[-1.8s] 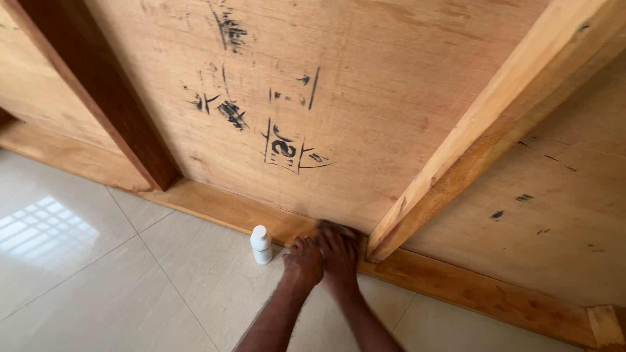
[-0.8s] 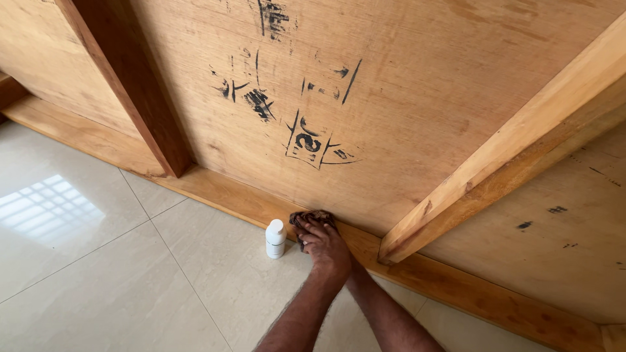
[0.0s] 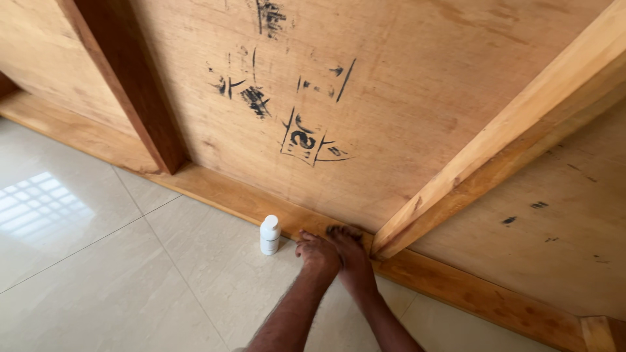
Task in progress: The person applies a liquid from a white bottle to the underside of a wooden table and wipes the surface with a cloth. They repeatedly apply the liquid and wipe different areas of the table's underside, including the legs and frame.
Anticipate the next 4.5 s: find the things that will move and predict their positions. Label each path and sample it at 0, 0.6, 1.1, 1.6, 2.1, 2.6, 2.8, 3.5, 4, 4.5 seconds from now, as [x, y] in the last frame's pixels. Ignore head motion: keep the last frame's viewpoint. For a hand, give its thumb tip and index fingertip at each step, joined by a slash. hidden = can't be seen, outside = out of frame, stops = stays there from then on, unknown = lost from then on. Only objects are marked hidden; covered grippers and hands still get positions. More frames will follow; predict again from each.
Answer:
white plastic bottle: [270, 236] [270, 236] [270, 236] [270, 236] [318, 240] [351, 273] [352, 277] [334, 261] [328, 246] [311, 227]
dark checkered cloth: [344, 237] [320, 220] [351, 249] [347, 299] stops
left hand: [331, 258]/[313, 232] [333, 258]/[322, 223] [342, 271]/[338, 257] [285, 241]/[257, 211] [331, 250]/[321, 230] [360, 286]/[356, 260] [361, 288]/[357, 266] [349, 266]/[341, 251] [345, 249]/[323, 227] [331, 239]/[327, 211]
right hand: [330, 248]/[327, 239] [307, 241]/[303, 224] [345, 269]/[341, 254] [319, 262]/[316, 250] [334, 231]/[335, 232] [356, 251]/[363, 263] [355, 261]/[364, 266] [364, 260]/[378, 252] [364, 252]/[364, 243] [334, 307]/[332, 299]

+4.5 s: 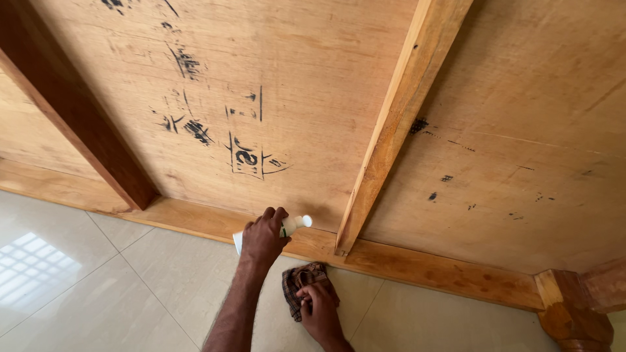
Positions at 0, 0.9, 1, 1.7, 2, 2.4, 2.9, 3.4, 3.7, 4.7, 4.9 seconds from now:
white plastic bottle: [272, 233] [271, 214] [268, 213] [255, 212] [254, 209] [171, 234] [168, 266] stops
dark checkered cloth: [308, 288] [308, 288] [308, 288] [308, 288] [308, 288] [308, 288] [306, 284] [304, 282] [320, 233] [229, 206] [207, 203]
left hand: [290, 240]/[283, 216] [287, 219]/[270, 201] [282, 212]/[262, 198] [269, 221]/[282, 206] [266, 213]/[254, 198] [179, 220]/[149, 217] [159, 240]/[151, 238] [183, 250]/[159, 233] [275, 261]/[273, 236] [226, 218]/[207, 212] [211, 215]/[192, 216]
right hand: [304, 303]/[301, 295] [303, 302]/[301, 294] [303, 301]/[301, 294] [306, 303]/[303, 295] [305, 300]/[302, 293] [302, 298]/[300, 292] [304, 296]/[302, 289] [295, 302]/[298, 284] [314, 248]/[321, 238] [222, 230]/[215, 213] [204, 226]/[198, 210]

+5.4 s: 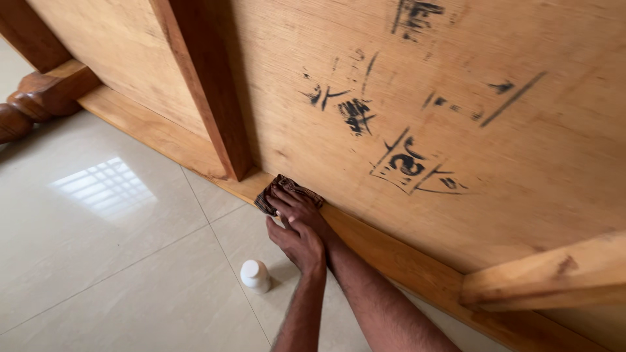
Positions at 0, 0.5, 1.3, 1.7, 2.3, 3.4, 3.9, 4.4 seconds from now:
dark checkered cloth: [288, 197] [371, 245] [273, 184] [275, 193] [381, 250] [465, 333] outside outside
left hand: [294, 218]/[269, 217] [332, 243]/[311, 224] [275, 229]/[278, 225] [274, 234]/[275, 228] [344, 263]/[332, 234] [406, 326]/[407, 296] [409, 340]/[419, 307] outside/[428, 315]
right hand: [279, 220]/[272, 201] [357, 265]/[346, 241] [268, 201]/[254, 185] [277, 208]/[254, 200] [379, 275]/[358, 250] outside/[448, 335] outside outside/[508, 346]

